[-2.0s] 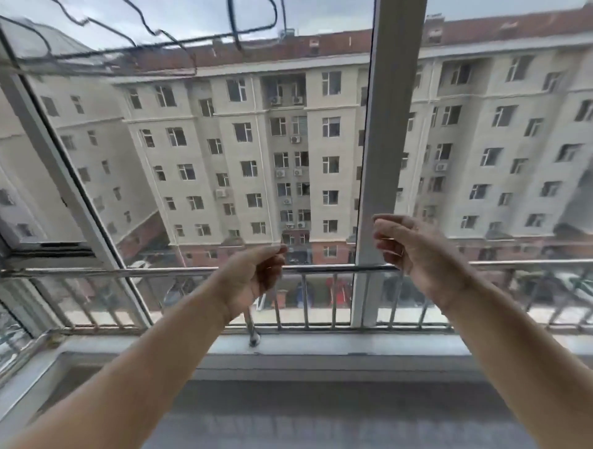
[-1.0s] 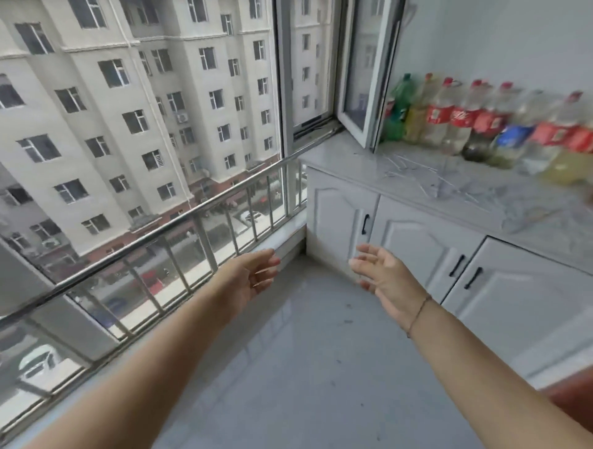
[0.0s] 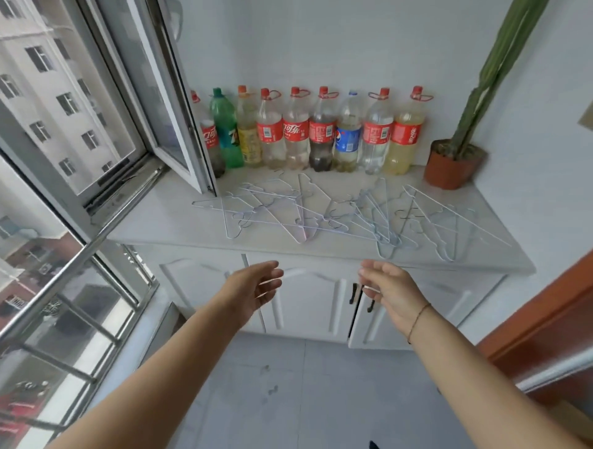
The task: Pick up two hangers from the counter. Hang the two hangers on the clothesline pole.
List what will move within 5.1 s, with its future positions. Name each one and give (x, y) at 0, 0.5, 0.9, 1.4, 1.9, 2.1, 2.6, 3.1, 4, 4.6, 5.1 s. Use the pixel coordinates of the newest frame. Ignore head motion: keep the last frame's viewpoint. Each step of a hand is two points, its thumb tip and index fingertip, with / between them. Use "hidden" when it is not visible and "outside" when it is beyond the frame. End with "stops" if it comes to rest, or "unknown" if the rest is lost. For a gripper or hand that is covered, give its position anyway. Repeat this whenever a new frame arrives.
lavender wire hanger: (295, 211) (295, 211) (295, 211) (295, 211) (300, 210) (301, 204) (311, 182) (306, 174) (262, 285) hidden hidden
light blue wire hanger: (378, 230) (378, 230) (378, 230) (374, 234) (374, 234) (373, 232) (381, 210) (366, 190) (303, 218) outside hidden
left hand: (275, 266)/(280, 264) (307, 209)/(310, 209) (306, 206)/(309, 206) (297, 201)/(299, 199) (297, 200)/(299, 198) (300, 193)/(302, 190) (308, 172)/(311, 169) (301, 159)/(301, 156) (235, 241)/(238, 234) unknown
right hand: (359, 270)/(359, 263) (374, 212)/(372, 209) (370, 202)/(368, 198) (356, 209)/(356, 210) (355, 210)/(356, 209) (358, 207)/(359, 205) (379, 175)/(379, 171) (358, 161)/(355, 159) (277, 198)/(268, 197) unknown

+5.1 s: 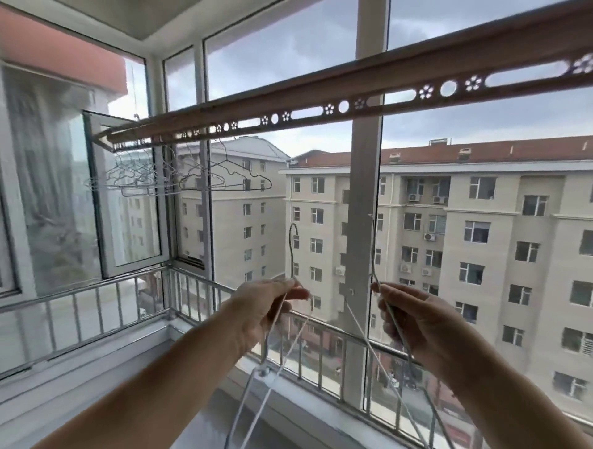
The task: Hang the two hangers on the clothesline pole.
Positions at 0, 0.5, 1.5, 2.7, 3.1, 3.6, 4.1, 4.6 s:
lavender wire hanger: (273, 343) (234, 261) (236, 183) (254, 184) (254, 184) hidden hidden hidden
light blue wire hanger: (394, 356) (317, 259) (284, 189) (287, 182) (287, 182) hidden hidden hidden
left hand: (294, 285)/(302, 291) (258, 213)/(262, 220) (240, 147)/(246, 152) (241, 226)/(247, 229) (273, 282)/(278, 286) (341, 343)/(346, 339) outside outside
right hand: (378, 294)/(366, 290) (305, 209)/(298, 208) (263, 151)/(262, 153) (294, 217)/(291, 217) (302, 281)/(315, 277) (372, 368)/(394, 359) outside unknown

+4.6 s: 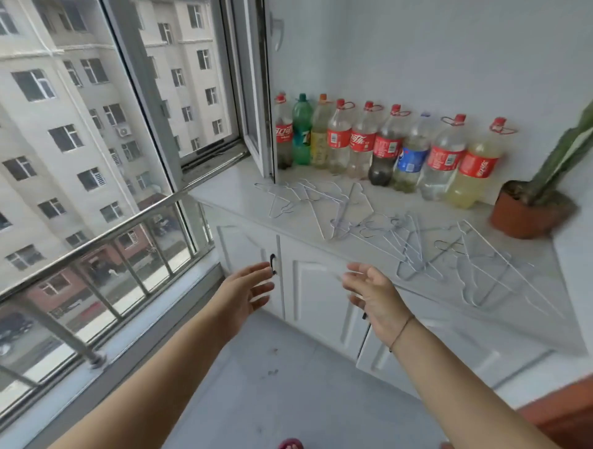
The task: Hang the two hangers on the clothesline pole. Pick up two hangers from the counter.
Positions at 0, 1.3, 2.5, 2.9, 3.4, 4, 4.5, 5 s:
small lavender wire hanger: (410, 243) (410, 243) (414, 234) (409, 212) (365, 198) (288, 220) (45, 370) hidden
pale pink wire hanger: (496, 267) (496, 267) (489, 257) (451, 237) (403, 213) (327, 217) (188, 267) hidden
left hand: (271, 271)/(273, 263) (391, 230)/(393, 231) (405, 216)/(409, 216) (410, 194)/(416, 194) (365, 184)/(370, 182) (273, 205)/(276, 199) (1, 329)/(19, 309) unknown
right hand: (342, 276)/(345, 264) (475, 255)/(475, 255) (475, 238)/(475, 235) (457, 210)/(457, 204) (404, 181)/(402, 175) (312, 185)/(303, 181) (141, 220)/(107, 219) unknown

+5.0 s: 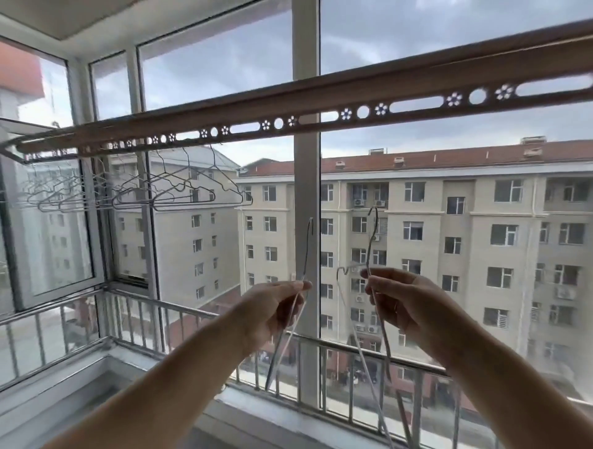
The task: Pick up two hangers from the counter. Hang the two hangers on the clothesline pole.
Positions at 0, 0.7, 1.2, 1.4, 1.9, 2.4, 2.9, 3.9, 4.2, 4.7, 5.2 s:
small lavender wire hanger: (289, 324) (242, 216) (237, 191) (236, 185) (244, 186) (240, 183) (239, 188) hidden hidden hidden hidden
pale pink wire hanger: (375, 343) (300, 237) (290, 208) (284, 204) (289, 202) (290, 205) (285, 208) (302, 218) hidden hidden hidden
left hand: (299, 287)/(313, 292) (249, 193)/(261, 196) (243, 170)/(252, 172) (243, 165)/(252, 167) (249, 165)/(257, 166) (249, 164)/(256, 167) (246, 172)/(252, 176) (271, 321)/(275, 324) (302, 354)/(308, 355) outside outside
right hand: (368, 285)/(359, 276) (289, 189)/(283, 187) (277, 163)/(273, 162) (275, 161)/(271, 160) (278, 168)/(275, 167) (280, 170)/(278, 170) (277, 170)/(274, 170) (306, 323)/(315, 317) (340, 374)/(357, 365) outside unknown

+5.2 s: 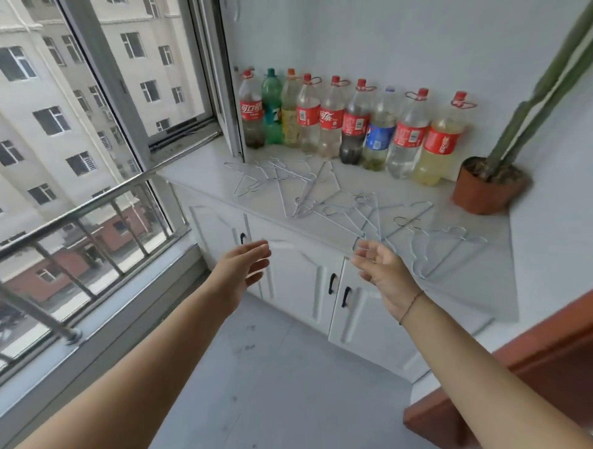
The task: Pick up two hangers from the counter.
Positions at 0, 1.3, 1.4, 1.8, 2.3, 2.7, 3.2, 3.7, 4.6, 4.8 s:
small pale teal wire hanger: (434, 250) (434, 250) (434, 250) (434, 250) (434, 250) (431, 250) (425, 243) (416, 225) (336, 197) (307, 203)
small pale blue wire hanger: (452, 252) (452, 252) (452, 252) (448, 250) (451, 245) (451, 243) (447, 233) (447, 215) (374, 190) (345, 193)
left hand: (266, 248)/(271, 243) (398, 222)/(400, 224) (400, 223)/(401, 224) (402, 227)/(403, 230) (412, 232)/(414, 235) (415, 236)/(420, 240) (421, 228)/(424, 230) (429, 212)/(432, 215) (340, 181)/(342, 180) (305, 186)/(307, 183)
right hand: (352, 256)/(356, 242) (423, 241)/(427, 245) (422, 240)/(427, 246) (425, 244)/(426, 251) (431, 242)/(432, 244) (431, 240)/(428, 242) (437, 228)/(436, 229) (451, 207)/(449, 209) (369, 179)/(364, 182) (337, 182)/(334, 183)

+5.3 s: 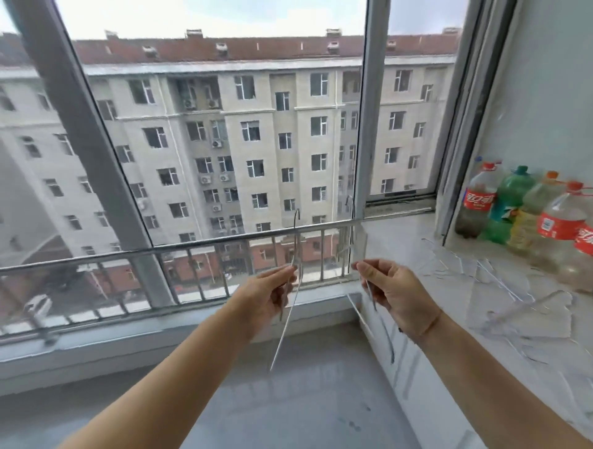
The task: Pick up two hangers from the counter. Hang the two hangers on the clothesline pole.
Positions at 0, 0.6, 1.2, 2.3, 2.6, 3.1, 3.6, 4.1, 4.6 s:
small pale teal wire hanger: (288, 296) outside outside (17, 39) (13, 44) (14, 44) hidden hidden hidden
small pale blue wire hanger: (371, 301) (72, 203) (71, 36) (102, 40) (98, 49) (117, 42) hidden hidden hidden
left hand: (296, 273)/(301, 271) outside outside outside/(4, 2) outside (138, 219)/(139, 208) (233, 276)/(237, 248) (364, 308)/(365, 275) (479, 347)/(474, 313)
right hand: (359, 263)/(351, 266) (52, 167)/(56, 164) outside/(27, 1) (67, 3)/(69, 7) (93, 28)/(90, 34) (167, 200)/(174, 186) (261, 278)/(280, 251) (399, 335)/(428, 304) (531, 392)/(562, 371)

